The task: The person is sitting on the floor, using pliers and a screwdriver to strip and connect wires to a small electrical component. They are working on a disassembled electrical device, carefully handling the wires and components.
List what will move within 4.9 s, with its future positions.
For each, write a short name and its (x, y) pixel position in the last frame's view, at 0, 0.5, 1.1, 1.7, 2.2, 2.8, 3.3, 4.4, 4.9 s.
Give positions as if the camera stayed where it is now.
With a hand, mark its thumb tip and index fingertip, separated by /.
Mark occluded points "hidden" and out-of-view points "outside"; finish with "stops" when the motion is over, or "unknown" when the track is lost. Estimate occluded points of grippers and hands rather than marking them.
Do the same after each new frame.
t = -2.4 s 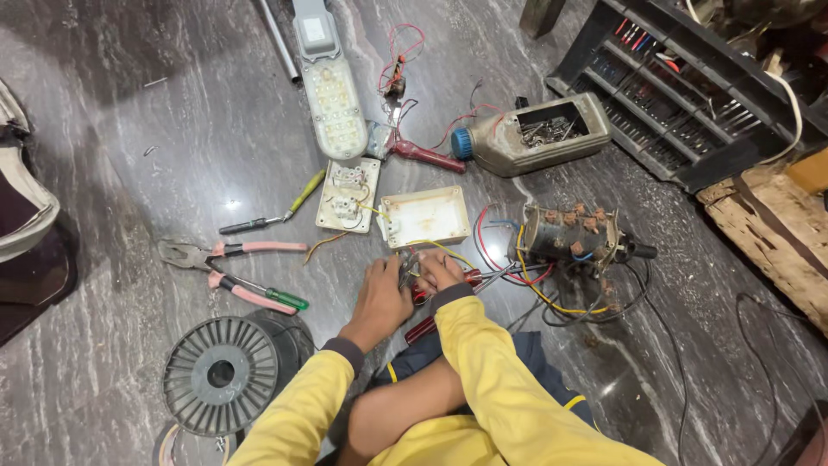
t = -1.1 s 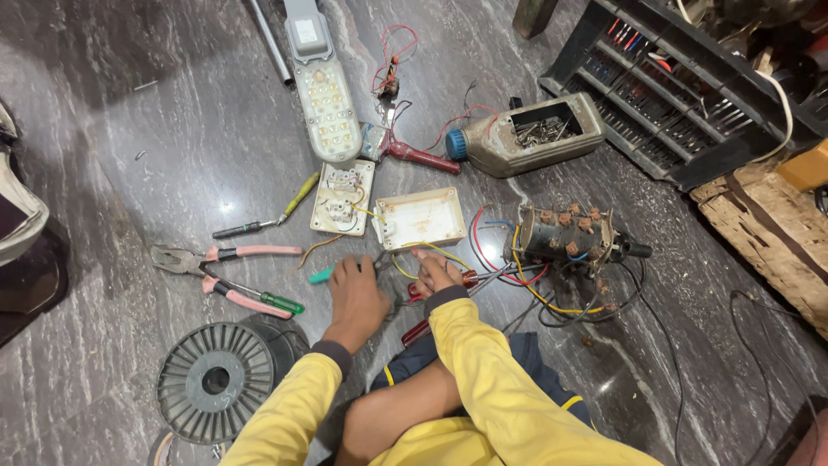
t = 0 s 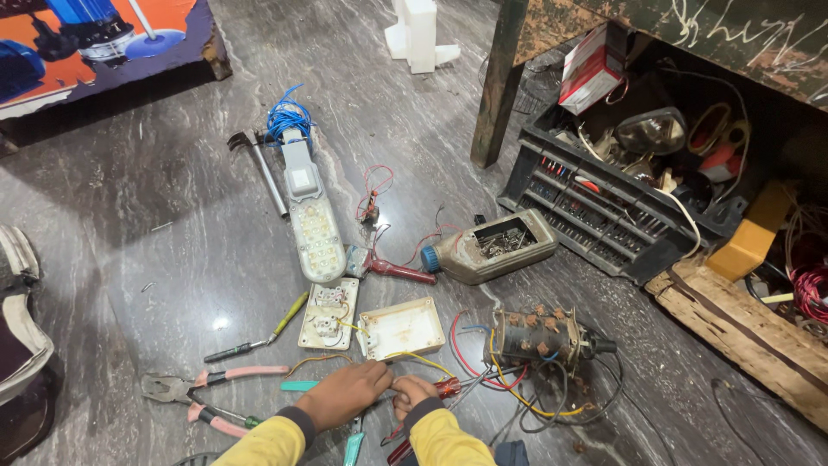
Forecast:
thin red and black wire: (392, 399) (417, 421) (425, 418) (431, 419) (439, 412) (451, 426) (447, 417) (447, 440) (459, 436)
left hand: (373, 395)/(389, 379) (398, 417)/(409, 405) (395, 426)/(409, 413) (421, 420)/(426, 406) (432, 408)/(438, 388) (376, 357)/(386, 338) (423, 393)/(428, 378) (441, 403)/(425, 416) outside/(450, 448)
right hand: (389, 371)/(392, 375) (411, 396)/(413, 397) (413, 398)/(410, 406) (427, 409)/(420, 405) (442, 401)/(430, 389) (459, 400)/(445, 390) (454, 404)/(442, 396) (439, 429)/(437, 420) (459, 410)/(454, 398)

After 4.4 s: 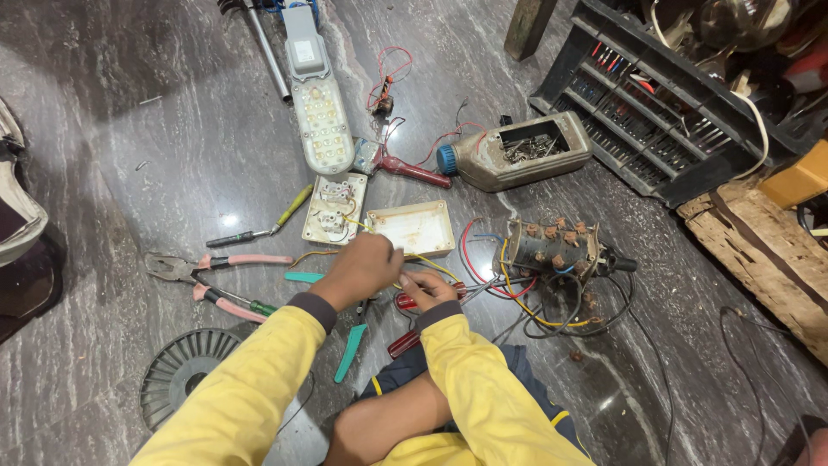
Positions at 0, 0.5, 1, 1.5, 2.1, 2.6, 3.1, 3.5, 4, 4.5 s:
teal-handled wire stripper: (356, 311) (356, 311) (356, 311) (356, 311) (356, 311) (356, 311) (346, 272) (345, 282) (375, 290) (380, 306)
left hand: (401, 250)/(385, 262) (387, 316)/(404, 289) (384, 303)/(392, 297) (395, 290)/(389, 291) (395, 315)/(370, 266) (368, 353)/(316, 269) (361, 323)/(315, 271) (343, 318)/(324, 275) (377, 316)/(357, 259) (390, 326)/(369, 276)
right hand: (397, 274)/(397, 267) (419, 261)/(418, 252) (433, 250)/(429, 245) (409, 255)/(406, 245) (414, 256)/(415, 251) (416, 253)/(418, 250) (415, 250)/(415, 249) (413, 258)/(413, 256) (423, 256)/(420, 256) (418, 256)/(416, 250)

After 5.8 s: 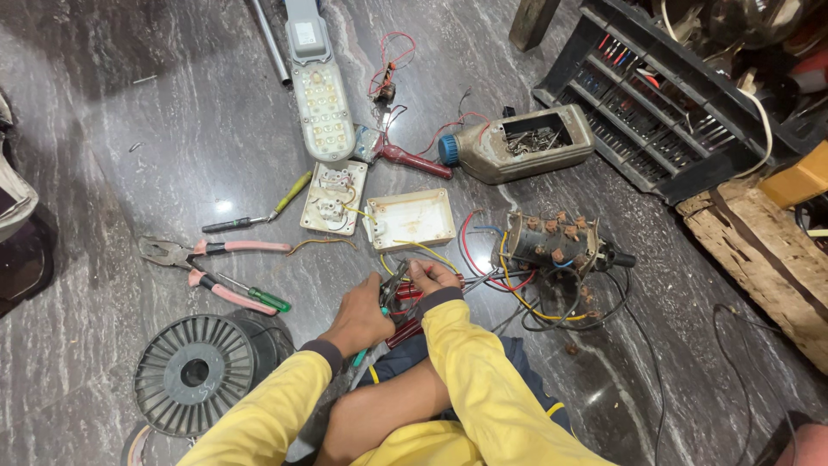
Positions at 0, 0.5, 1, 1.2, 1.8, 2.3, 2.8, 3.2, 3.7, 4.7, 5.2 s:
teal-handled wire stripper: (387, 295) (381, 289) (376, 288) (372, 286) (370, 288) (368, 281) (370, 268) (360, 265) (345, 223) (321, 216) (326, 220)
thin red and black wire: (406, 285) (406, 284) (402, 285) (402, 286) (401, 287) (400, 286) (401, 284) (399, 284) (398, 277) (378, 263) (387, 261)
left hand: (384, 319)/(377, 290) (384, 313)/(375, 288) (374, 306)/(371, 284) (370, 314)/(370, 286) (370, 310)/(367, 287) (378, 304)/(367, 288) (376, 300)/(366, 284) (375, 298)/(367, 285) (366, 293)/(366, 281) (363, 265)/(360, 267) (357, 261)/(347, 249)
right hand: (407, 254)/(404, 251) (402, 256)/(402, 247) (399, 258)/(400, 250) (398, 259)/(400, 251) (398, 260)/(398, 254) (397, 259)/(398, 258) (396, 254)/(400, 258) (395, 257)/(396, 258) (390, 252)/(391, 248) (356, 253)/(349, 261) (367, 252)/(363, 276)

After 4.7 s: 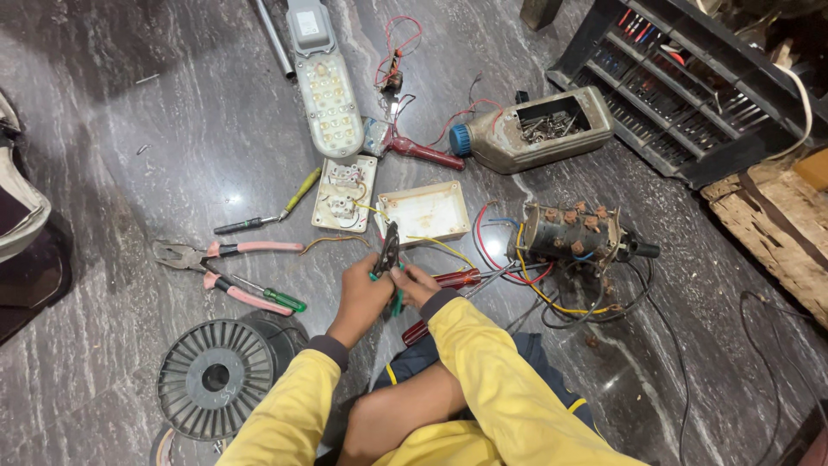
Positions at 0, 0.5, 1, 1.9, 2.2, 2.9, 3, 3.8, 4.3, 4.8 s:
teal-handled wire stripper: (388, 259) (393, 254) (381, 261) (410, 277) (406, 280) (406, 287) (404, 288) (401, 286) stops
thin red and black wire: (406, 267) (415, 265) (415, 264) (421, 279) (428, 279) (435, 283) (433, 282) (427, 290) stops
left hand: (391, 270)/(388, 272) (384, 265)/(373, 253) (354, 277)/(344, 255) (386, 290)/(382, 264) (382, 289)/(379, 262) (419, 303)/(420, 265) (418, 309)/(417, 266) (397, 309)/(403, 266) (393, 304)/(394, 275) (392, 303)/(395, 272)
right hand: (384, 258)/(376, 265) (395, 256)/(390, 280) (390, 266)/(393, 277) (424, 262)/(427, 255) (428, 255)/(429, 256) (433, 255)/(434, 255) (431, 254)/(431, 254) (419, 263)/(418, 257) stops

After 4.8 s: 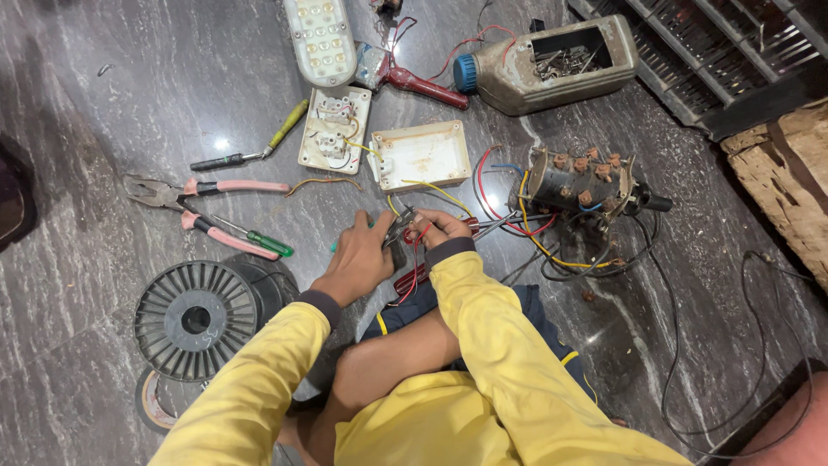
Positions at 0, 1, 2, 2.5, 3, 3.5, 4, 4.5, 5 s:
teal-handled wire stripper: (393, 230) (388, 200) (373, 182) (381, 196) (373, 187) (355, 189) (393, 190) (301, 190) (298, 188)
thin red and black wire: (419, 241) (420, 223) (396, 213) (367, 212) (348, 211) (323, 217) (396, 221) (411, 217) (405, 215)
left hand: (386, 251)/(390, 219) (387, 230)/(388, 210) (384, 206)/(379, 191) (380, 215)/(380, 201) (364, 204)/(366, 200) (334, 210)/(324, 207) (378, 219)/(367, 202) (315, 221)/(310, 197) (381, 197)/(401, 169)
right hand: (413, 209)/(410, 201) (416, 189)/(415, 191) (404, 169)/(396, 159) (381, 203)/(370, 206) (375, 209)/(376, 221) (375, 204)/(381, 197) (398, 195)/(390, 199) (415, 189)/(405, 193) (400, 193)/(390, 196)

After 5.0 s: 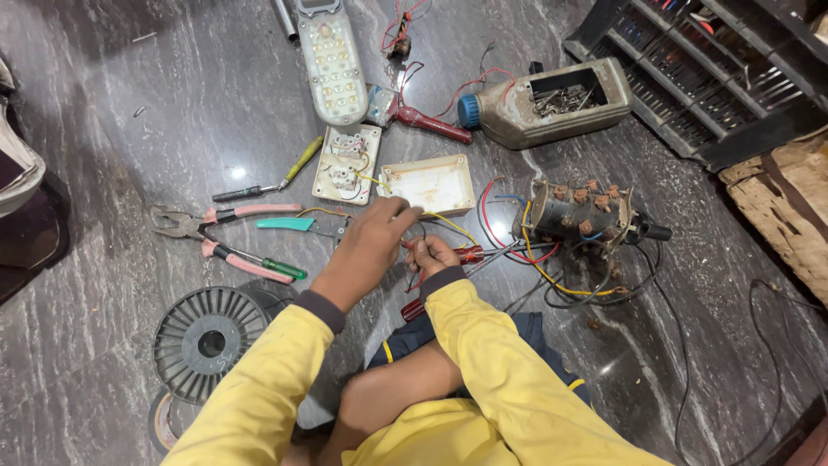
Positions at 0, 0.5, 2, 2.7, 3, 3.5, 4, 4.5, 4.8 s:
thin red and black wire: (417, 252) (411, 251) (434, 243) (412, 233) (408, 235) (398, 244) (398, 247) (406, 244) (409, 241)
left hand: (394, 237)/(414, 210) (393, 247)/(406, 226) (409, 227)/(411, 218) (407, 223)/(413, 211) (379, 238)/(401, 226) (376, 256)/(382, 242) (383, 237)/(384, 253) (367, 243)/(340, 219) (344, 284)/(283, 216)
right hand: (412, 230)/(402, 234) (416, 227)/(404, 228) (434, 237)/(433, 247) (406, 236)/(398, 230) (399, 242)/(398, 229) (395, 251)/(407, 254) (397, 253)/(409, 256) (402, 244)/(408, 238) (402, 241)/(404, 232)

